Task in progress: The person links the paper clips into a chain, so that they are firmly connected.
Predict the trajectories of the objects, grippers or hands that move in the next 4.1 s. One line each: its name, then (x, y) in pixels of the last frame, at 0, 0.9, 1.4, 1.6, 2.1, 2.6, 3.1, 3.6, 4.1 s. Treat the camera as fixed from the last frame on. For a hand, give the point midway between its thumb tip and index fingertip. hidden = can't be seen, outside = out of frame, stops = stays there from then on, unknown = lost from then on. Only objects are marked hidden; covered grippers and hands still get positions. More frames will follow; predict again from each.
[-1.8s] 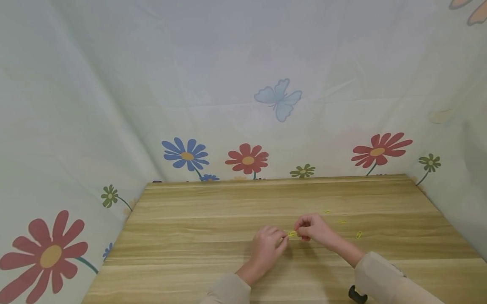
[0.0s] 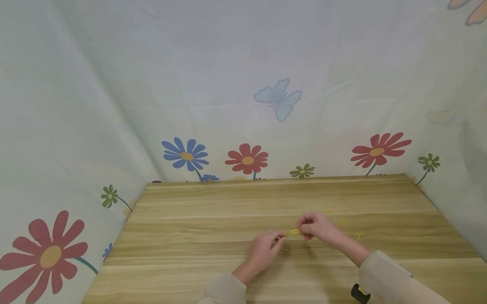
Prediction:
yellow paper clip chain: (287, 236) (292, 235) (293, 237) (293, 237) (287, 241) (285, 243) stops
left hand: (280, 235) (289, 231) (288, 234) (288, 233) (283, 232) (281, 234) stops
right hand: (292, 227) (293, 228) (293, 230) (294, 229) (308, 222) (322, 225) (325, 237) (322, 242) (322, 244)

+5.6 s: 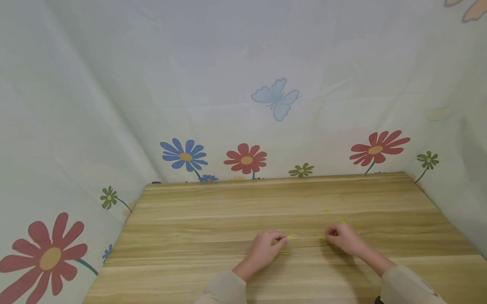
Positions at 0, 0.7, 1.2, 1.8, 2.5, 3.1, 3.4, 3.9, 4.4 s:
yellow paper clip: (323, 236) (310, 234) (302, 235) (299, 238) stops
right hand: (318, 234) (307, 233) (300, 234) (295, 237) stops

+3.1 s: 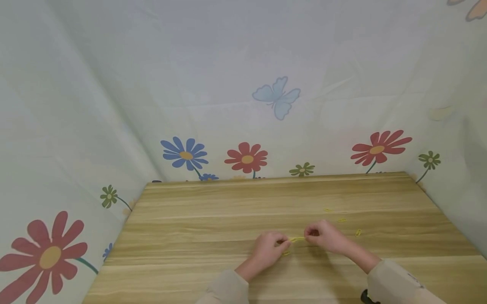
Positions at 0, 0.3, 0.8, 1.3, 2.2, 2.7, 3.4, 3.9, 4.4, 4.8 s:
yellow paper clip chain: (290, 244) (289, 245) (288, 246) (288, 247) (291, 245) (292, 245) (285, 248) stops
yellow paper clip: (301, 238) (300, 238) (299, 239) (298, 239) (295, 240) (295, 241) (290, 235) (284, 233) stops
left hand: (285, 240) (285, 240) (284, 241) (282, 240) (289, 239) (290, 240) (282, 234) (275, 232) stops
right hand: (299, 236) (298, 236) (298, 236) (296, 235) (293, 238) (293, 240) (297, 233) (312, 228) (325, 223) (326, 224)

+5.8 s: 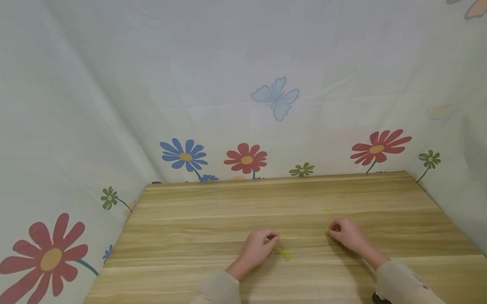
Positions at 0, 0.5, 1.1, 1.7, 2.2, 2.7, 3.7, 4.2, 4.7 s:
yellow paper clip: (329, 229) (328, 229) (326, 230) (323, 231) (323, 232) (324, 230) (317, 227) (307, 228) (300, 233)
right hand: (321, 230) (321, 230) (320, 230) (320, 230) (320, 231) (321, 228) (314, 225) (304, 225) (296, 230)

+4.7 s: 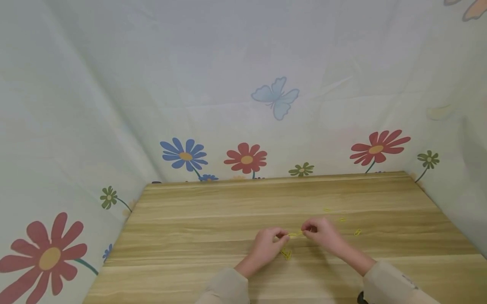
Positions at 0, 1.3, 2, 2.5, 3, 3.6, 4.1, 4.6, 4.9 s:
yellow paper clip: (300, 232) (295, 236) (297, 235) (296, 237) (296, 236) (296, 238) (297, 240) stops
right hand: (296, 229) (294, 233) (295, 232) (293, 232) (293, 233) (293, 235) (294, 238) (298, 237) (308, 223)

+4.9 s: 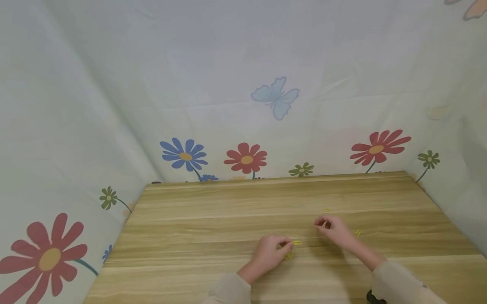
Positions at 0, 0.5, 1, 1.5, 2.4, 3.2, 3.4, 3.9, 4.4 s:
yellow paper clip: (327, 209) (327, 209) (327, 209) (329, 209) (328, 211) (326, 209) (322, 210) (312, 213) (302, 220)
right hand: (308, 224) (322, 208) (325, 206) (323, 208) (324, 210) (319, 205) (316, 207) (307, 211) (298, 218)

